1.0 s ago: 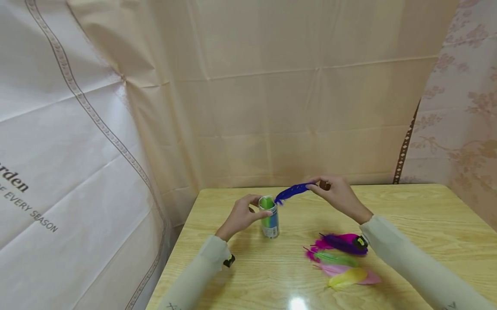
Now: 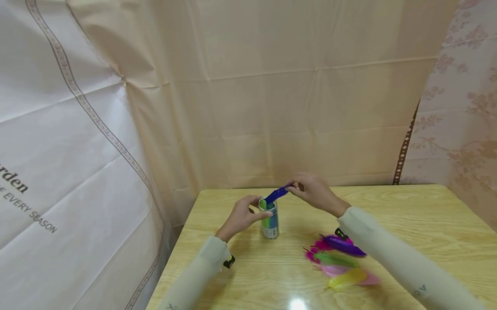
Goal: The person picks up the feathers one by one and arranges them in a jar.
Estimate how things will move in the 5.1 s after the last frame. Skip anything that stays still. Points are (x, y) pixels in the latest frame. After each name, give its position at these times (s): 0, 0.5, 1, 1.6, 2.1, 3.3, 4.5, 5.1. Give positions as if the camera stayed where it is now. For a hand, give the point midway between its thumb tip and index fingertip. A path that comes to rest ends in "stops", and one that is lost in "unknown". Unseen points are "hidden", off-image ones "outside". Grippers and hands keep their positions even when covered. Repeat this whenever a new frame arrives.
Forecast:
blue feather: (275, 195) (270, 204) (270, 214) stops
right hand: (287, 190) (275, 196) (268, 204) (276, 200) (297, 205) (344, 231) (356, 249) (358, 253)

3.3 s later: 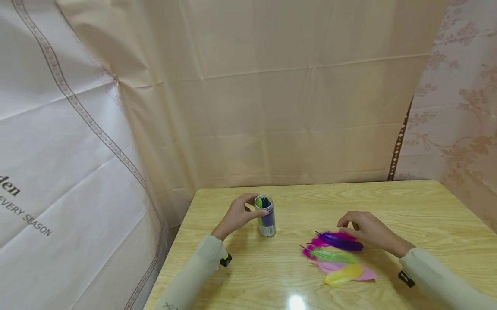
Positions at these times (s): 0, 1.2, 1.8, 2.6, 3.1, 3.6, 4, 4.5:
purple feather: (340, 243) (340, 243) (336, 241) (334, 236) (334, 230) (330, 225) (325, 221) (322, 218)
right hand: (339, 228) (351, 245) (354, 250) (357, 234) (356, 226) (351, 221) (347, 216) (344, 214)

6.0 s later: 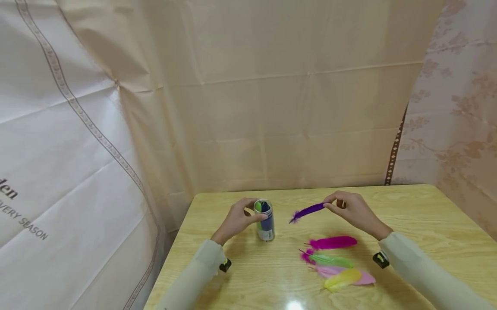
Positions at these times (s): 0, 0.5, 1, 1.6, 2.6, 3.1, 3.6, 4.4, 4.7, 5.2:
purple feather: (308, 210) (300, 207) (293, 201) (285, 193) (267, 202) (265, 210) (266, 218) stops
right hand: (325, 205) (317, 202) (309, 196) (300, 188) (279, 194) (268, 199) (261, 208) (285, 204) (298, 209) (318, 218)

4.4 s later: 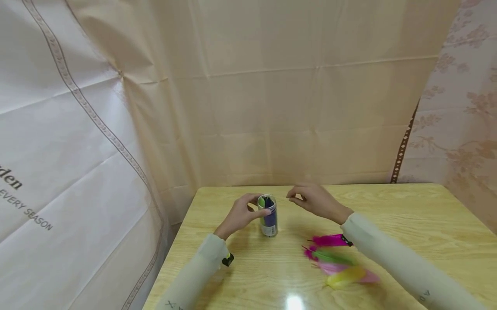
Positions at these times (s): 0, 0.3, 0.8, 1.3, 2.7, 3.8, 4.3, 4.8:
magenta feather: (333, 240) (333, 240) (333, 240) (333, 240) (341, 242) (337, 241) (337, 234) (336, 224)
right hand: (289, 200) (302, 206) (322, 216) (338, 225) (349, 239) (352, 236) (353, 227) (352, 218)

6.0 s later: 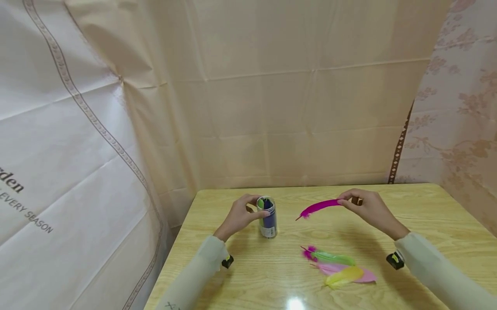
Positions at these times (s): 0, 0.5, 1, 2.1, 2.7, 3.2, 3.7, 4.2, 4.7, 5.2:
magenta feather: (318, 206) (312, 200) (303, 194) (287, 190) (274, 201) (268, 209) (267, 213) stops
right hand: (339, 202) (334, 195) (326, 189) (303, 186) (285, 193) (271, 204) (268, 203) (284, 200) (306, 211) (323, 227)

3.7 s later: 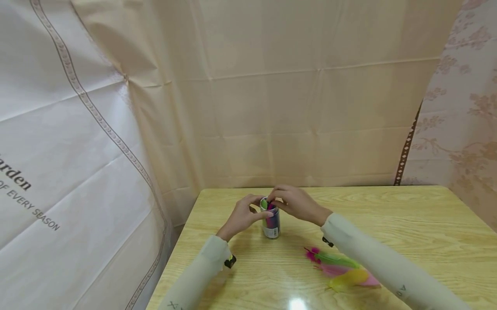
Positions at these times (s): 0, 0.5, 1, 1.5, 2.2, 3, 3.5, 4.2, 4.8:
yellow feather: (349, 278) (349, 278) (349, 278) (349, 278) (349, 278) (348, 279) (346, 281) (340, 264) (340, 254)
right hand: (271, 204) (287, 201) (310, 212) (327, 229) (343, 249) (354, 274) (354, 272) (353, 256) (354, 250)

